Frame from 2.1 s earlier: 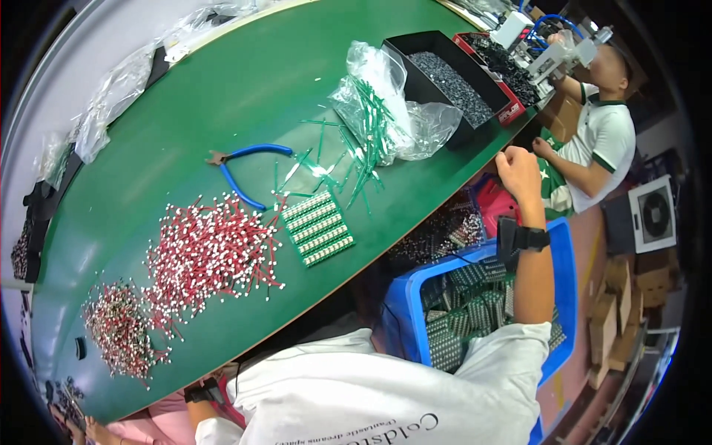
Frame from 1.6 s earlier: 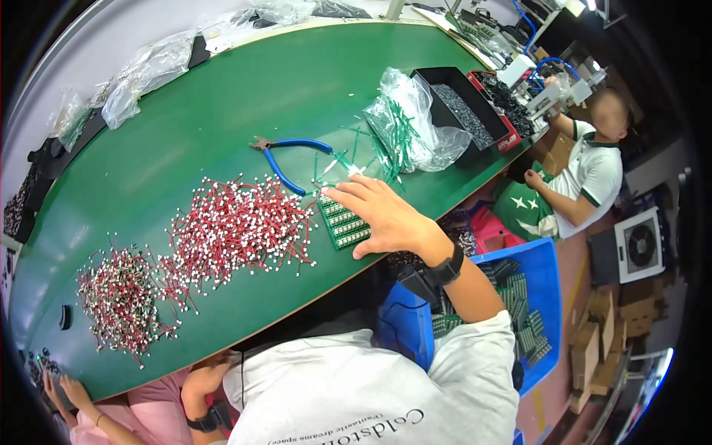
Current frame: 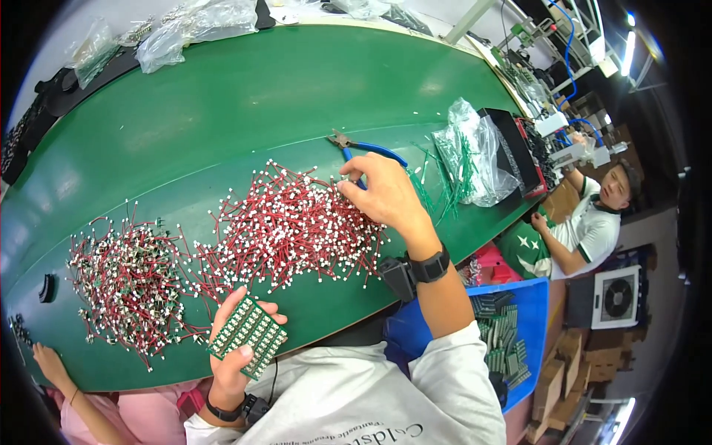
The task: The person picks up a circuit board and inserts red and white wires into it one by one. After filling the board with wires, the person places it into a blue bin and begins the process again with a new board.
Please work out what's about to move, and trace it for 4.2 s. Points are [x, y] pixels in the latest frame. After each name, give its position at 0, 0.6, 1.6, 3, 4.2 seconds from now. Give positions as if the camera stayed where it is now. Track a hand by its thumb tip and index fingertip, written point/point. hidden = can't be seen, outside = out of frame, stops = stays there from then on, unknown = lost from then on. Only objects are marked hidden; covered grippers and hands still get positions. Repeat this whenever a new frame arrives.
green circuit board panel with white sockets: [249, 337] [247, 334] [254, 312] [171, 337] [224, 313]
red wire with white connectors: hidden [345, 167] [256, 272] hidden [189, 245]
red wire with white connectors: hidden hidden hidden [204, 254] [217, 271]
left hand: [248, 347]/[242, 286] [261, 349]/[249, 282] [271, 326]/[241, 270] [180, 348]/[145, 296] [244, 329]/[204, 272]
right hand: [344, 187]/[348, 172] [345, 151]/[345, 147] [260, 276]/[260, 268] [211, 251]/[206, 243] [230, 284]/[232, 281]

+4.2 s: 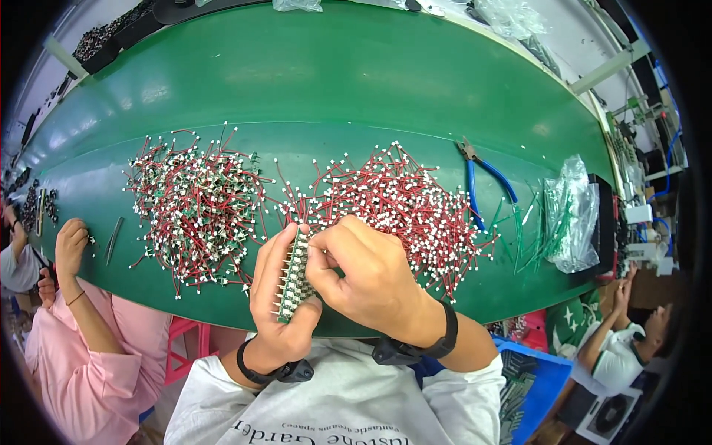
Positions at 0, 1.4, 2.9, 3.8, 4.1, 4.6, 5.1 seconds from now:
green circuit board panel with white sockets: [295, 277] [235, 268] [290, 258] [299, 257] [296, 263] [302, 262] [314, 266]
red wire with white connectors: hidden [334, 161] [306, 231] [316, 231] [313, 236] [317, 231] [325, 240]
left hand: [306, 299]/[291, 227] [241, 290]/[228, 211] [298, 289]/[285, 210] [303, 281]/[297, 210] [301, 287]/[293, 214] [305, 284]/[299, 213] [317, 287]/[303, 221]
right hand: [316, 250]/[321, 249] [340, 158]/[340, 151] [305, 239]/[312, 232] [317, 241]/[321, 235] [320, 247]/[318, 237] [324, 244]/[322, 240] [340, 241]/[327, 239]

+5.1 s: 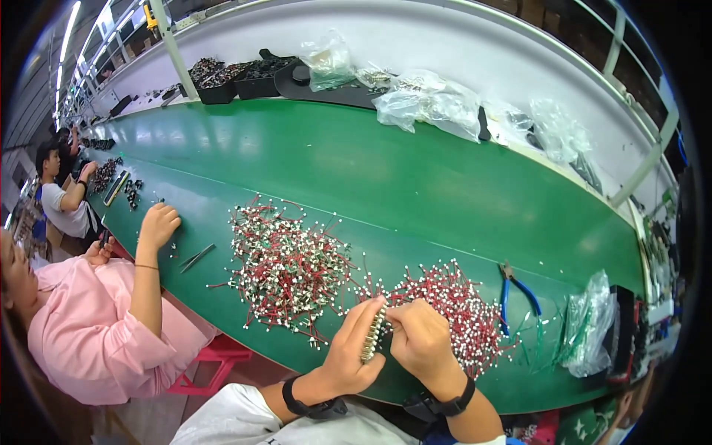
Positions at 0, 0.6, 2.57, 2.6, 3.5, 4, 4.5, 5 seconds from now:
green circuit board panel with white sockets: [374, 333] [312, 310] [313, 349] [314, 348] [391, 249] [421, 234] [426, 229] [437, 233]
red wire with white connectors: [366, 275] hidden hidden hidden [448, 218] [484, 211] stops
red wire with white connectors: hidden hidden hidden hidden [434, 229] [451, 225] [468, 221] [484, 216]
red wire with white connectors: [388, 315] hidden hidden hidden hidden hidden hidden [482, 222]
red wire with white connectors: hidden hidden [418, 322] [420, 322] [476, 266] [481, 242] [478, 239] [471, 246]
left hand: [369, 350]/[377, 298] [318, 334]/[315, 273] [291, 362]/[343, 327] [289, 360]/[340, 325] [384, 272]/[414, 204] [419, 271]/[441, 188] [433, 268]/[446, 190] [425, 255]/[455, 181]
right hand: [398, 319]/[391, 314] [373, 360]/[364, 347] [426, 328]/[417, 324] [429, 327]/[420, 322] [469, 269]/[479, 259] [464, 224]/[469, 218] [458, 220]/[468, 215] [456, 226]/[468, 224]

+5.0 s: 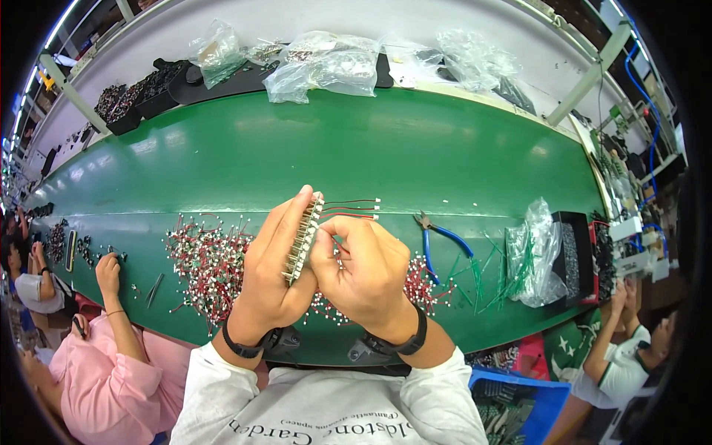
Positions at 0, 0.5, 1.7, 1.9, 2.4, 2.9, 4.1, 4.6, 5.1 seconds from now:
green circuit board panel with white sockets: [304, 239] [298, 243] [298, 251] [282, 259] [221, 325] [223, 324] [297, 306] [322, 301] [326, 302]
red wire with white connectors: [336, 245] hidden [314, 241] [297, 247] hidden hidden hidden hidden hidden
red wire with white connectors: hidden hidden hidden hidden hidden [295, 244] [312, 302] [340, 297] [337, 295]
left hand: [303, 257]/[307, 187] [305, 260]/[311, 190] [297, 272]/[301, 202] [282, 281]/[277, 214] [219, 341]/[217, 288] [222, 338]/[224, 286] [305, 312]/[297, 271] [329, 311]/[323, 272] [328, 315]/[325, 269]
right hand: [319, 228]/[326, 227] [321, 234]/[328, 234] [316, 230]/[321, 233] [299, 242]/[302, 240] [286, 251]/[290, 242] [297, 246]/[296, 241] [310, 302]/[312, 299] [335, 297]/[338, 291] [337, 298]/[337, 294]

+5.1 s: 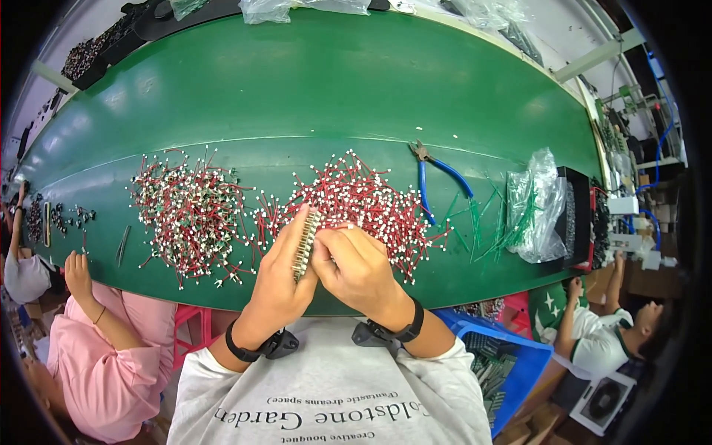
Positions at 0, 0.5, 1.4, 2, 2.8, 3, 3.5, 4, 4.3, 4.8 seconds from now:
green circuit board panel with white sockets: [306, 244] [294, 251] [192, 252] [226, 240] [265, 228] [265, 227] [269, 230] [261, 258] [209, 263] [214, 258]
red wire with white connectors: [319, 236] [307, 243] hidden hidden hidden hidden hidden hidden hidden hidden
red wire with white connectors: hidden hidden hidden [294, 183] [292, 201] [292, 211] [295, 220] [290, 248] hidden hidden
left hand: [309, 259]/[305, 204] [295, 271]/[290, 215] [198, 262]/[178, 223] [230, 245]/[219, 201] [272, 237]/[266, 195] [274, 238]/[269, 194] [277, 241]/[271, 195] [264, 270]/[259, 224] [217, 269]/[202, 227] [216, 264]/[208, 222]
right hand: [320, 239]/[319, 234] [308, 248]/[308, 244] [273, 198]/[273, 191] [297, 182]/[294, 166] [289, 206]/[292, 200] [290, 205]/[294, 197] [294, 213]/[298, 204] [287, 239]/[279, 233] [301, 177]/[305, 171] [307, 165]/[307, 159]

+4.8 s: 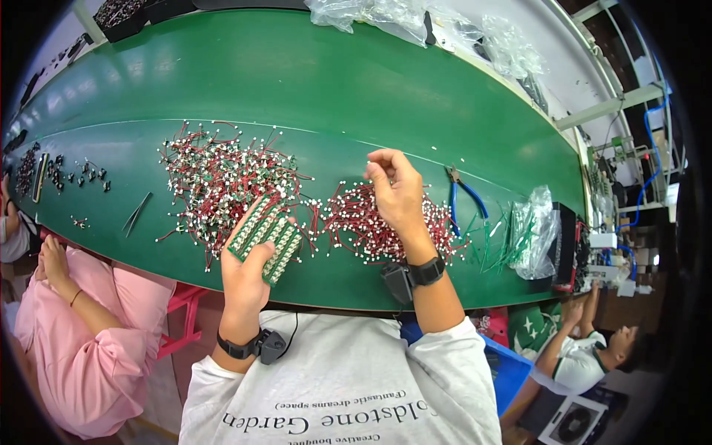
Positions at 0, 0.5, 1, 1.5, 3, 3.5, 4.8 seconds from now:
green circuit board panel with white sockets: [265, 239] [293, 239] [301, 240] [309, 238] [290, 240] [307, 244] [231, 263]
red wire with white connectors: [370, 167] [329, 223] [337, 229] [338, 234] hidden hidden hidden
left hand: [269, 246]/[263, 201] [298, 246]/[296, 206] [309, 250]/[301, 202] [315, 252]/[314, 205] [298, 249]/[285, 197] [314, 253]/[304, 201] [235, 271]/[221, 224]
right hand: [370, 167]/[369, 162] [329, 226]/[326, 219] [332, 229]/[335, 222] [336, 233]/[337, 226] [331, 237]/[331, 229] [337, 240]/[341, 234] [320, 230]/[319, 217]

